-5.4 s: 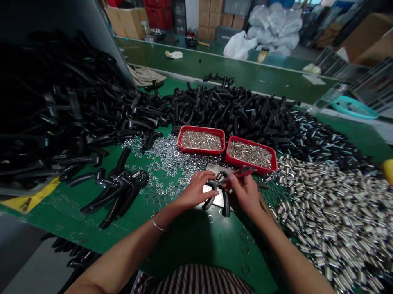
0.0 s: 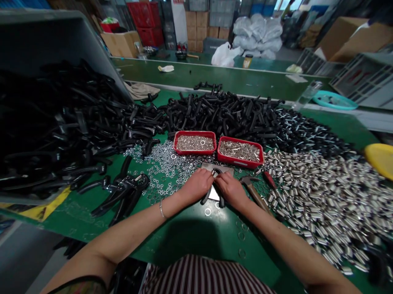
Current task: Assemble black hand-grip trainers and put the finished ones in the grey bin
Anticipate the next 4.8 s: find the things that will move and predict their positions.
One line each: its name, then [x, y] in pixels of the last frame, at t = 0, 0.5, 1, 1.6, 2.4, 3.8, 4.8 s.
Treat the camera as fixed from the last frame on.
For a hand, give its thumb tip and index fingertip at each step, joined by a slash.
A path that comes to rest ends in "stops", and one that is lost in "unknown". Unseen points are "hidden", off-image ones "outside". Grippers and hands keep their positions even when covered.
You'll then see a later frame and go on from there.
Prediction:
wooden-handled claw hammer: [258, 200] [259, 208] [265, 209] [280, 210] [235, 188] [247, 185] [245, 194]
left hand: [211, 181]/[210, 182] [207, 186]/[214, 180] [239, 196]/[236, 197] [239, 193]/[238, 195] [203, 164]/[205, 166] [213, 171]/[212, 168] [212, 186]/[206, 183]
right hand: [216, 183]/[213, 183] [247, 192]/[242, 185] [260, 206]/[255, 195] [262, 200]/[265, 202] [235, 190]/[236, 193] [242, 182]/[240, 187] [241, 195]/[243, 200]

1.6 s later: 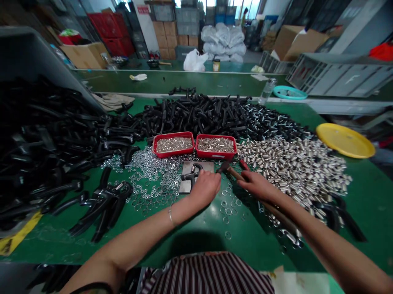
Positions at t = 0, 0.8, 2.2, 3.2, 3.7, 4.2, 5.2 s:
black hand-grip trainer: [195, 176] [193, 178] [198, 178] [197, 178] [153, 193] [115, 201] [126, 205]
wooden-handled claw hammer: [249, 186] [214, 176] [222, 172] [224, 179] [248, 179] [272, 179] [271, 189]
left hand: [217, 180]/[217, 182] [183, 161]/[184, 163] [194, 166]/[192, 164] [193, 179]/[188, 177] [142, 195]/[141, 194] [134, 185]/[139, 183] [192, 188]/[194, 184]
right hand: [238, 183]/[241, 184] [212, 178]/[215, 181] [217, 169]/[217, 175] [219, 181]/[223, 186] unknown

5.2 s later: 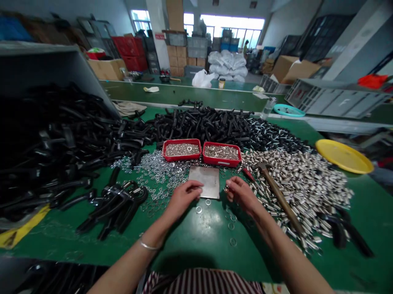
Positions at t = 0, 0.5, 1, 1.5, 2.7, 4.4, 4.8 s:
black grip handle with spring socket: hidden hidden hidden [66, 192] [209, 197] [209, 183] [207, 185]
silver coil spring: [227, 189] [214, 201] [213, 202] [219, 204] [219, 176] [202, 167] [202, 167]
left hand: [201, 190]/[202, 186] [213, 200]/[211, 197] [180, 202]/[181, 198] [79, 188]/[72, 193] [219, 199]/[221, 186] [209, 166]/[209, 170] [207, 168]/[207, 174]
right hand: [228, 181]/[230, 185] [218, 195]/[219, 199] [212, 203]/[213, 200] [216, 207]/[219, 201] [218, 176]/[218, 176] [215, 181]/[212, 176] [261, 146]/[259, 144]

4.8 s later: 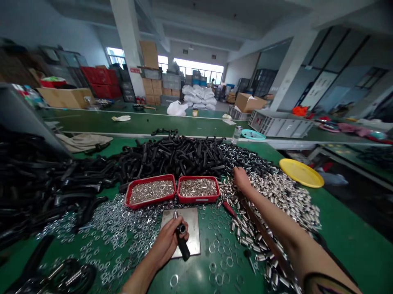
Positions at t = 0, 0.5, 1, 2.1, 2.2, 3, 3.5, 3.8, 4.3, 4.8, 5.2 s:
black grip handle with spring socket: [182, 242] [181, 231] [186, 245] [186, 243] [183, 244] [186, 234] [185, 236] [185, 241] [188, 232] [177, 231] [172, 231]
silver coil spring: [176, 216] [177, 214] [179, 219] [182, 225] [176, 226] [178, 216] [179, 219] [181, 222] [188, 208] [188, 215] [189, 221]
adjusting screw with black knob: hidden [239, 165] [200, 234] [189, 246] hidden hidden hidden hidden hidden hidden hidden
left hand: [181, 217]/[182, 222] [181, 216]/[182, 224] [186, 221]/[190, 226] [185, 235]/[183, 237] [182, 232]/[180, 237] [179, 221]/[181, 224] [183, 226]/[183, 227] [184, 227]/[183, 228] [188, 214]/[188, 218] [192, 217]/[189, 213] [186, 190]/[187, 190]
right hand: [236, 174]/[234, 173] [238, 170]/[235, 168] [206, 240]/[203, 233] [191, 234]/[186, 263] [187, 237]/[183, 257] [185, 239]/[192, 239] [185, 242]/[188, 251] [186, 243]/[183, 248] [189, 238]/[194, 235] [219, 228]/[215, 229] [252, 219]/[251, 215]

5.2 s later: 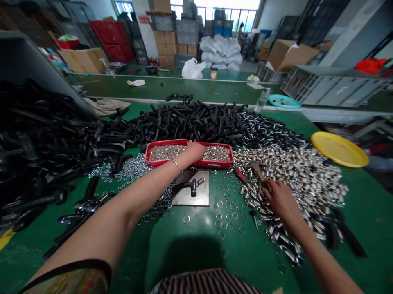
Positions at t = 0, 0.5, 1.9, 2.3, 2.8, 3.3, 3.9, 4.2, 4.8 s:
wooden-handled claw hammer: [272, 196] [276, 198] [232, 195] [235, 201] stops
black grip handle with spring socket: [185, 186] [185, 186] [188, 188] [192, 191] [202, 195] [193, 207] [196, 211] [200, 222] [201, 207]
black grip handle with hooked end: hidden hidden hidden hidden hidden hidden hidden [148, 112] [156, 138]
silver coil spring: [201, 181] [201, 181] [200, 181] [202, 186] [215, 194] [206, 197] [206, 199] [207, 207] [207, 186]
left hand: [199, 154]/[200, 155] [200, 151]/[201, 153] [194, 196]/[193, 170] [195, 193]/[191, 172] [171, 169]/[174, 158] [166, 126]/[170, 125] [161, 128]/[163, 130] [154, 121]/[154, 120] [162, 135]/[157, 134]
right hand: [264, 188]/[264, 184] [262, 179]/[266, 183] [224, 196]/[223, 191] [221, 189]/[222, 182] [210, 198]/[207, 189] [199, 196]/[197, 197] [201, 198]/[196, 199] [206, 206]/[196, 211] [204, 187]/[202, 192]

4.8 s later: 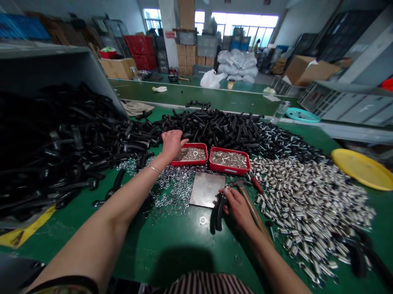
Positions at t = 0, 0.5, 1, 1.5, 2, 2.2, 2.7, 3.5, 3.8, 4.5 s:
wooden-handled claw hammer: [254, 212] [254, 212] [254, 212] [254, 212] [254, 212] [254, 212] [254, 212] [254, 212] [261, 222] hidden
black grip handle with spring socket: [220, 209] [226, 194] [222, 194] [223, 194] [206, 210] [201, 198] [202, 198] [202, 198] [202, 198] [205, 195]
black grip handle with hooked end: [180, 140] [209, 184] [208, 187] [216, 179] [206, 188] [200, 183] [201, 186] stops
silver coil spring: [226, 189] [229, 173] [224, 172] [219, 182] [215, 193] [210, 185] [214, 188] stops
left hand: [187, 138]/[182, 137] [219, 166]/[217, 173] [218, 169]/[218, 176] [221, 177]/[221, 174] [210, 186]/[209, 186] [210, 178]/[206, 179] [220, 156]/[218, 157] [201, 169]/[200, 169] [204, 181]/[204, 182] [206, 185]/[206, 186]
right hand: [226, 190]/[222, 194] [229, 175]/[232, 182] [222, 174]/[225, 180] [225, 175]/[224, 182] [211, 196]/[212, 193] [236, 175]/[234, 175] [228, 159]/[229, 159] [245, 193]/[242, 194] [261, 249]/[258, 251] [225, 184]/[225, 186]

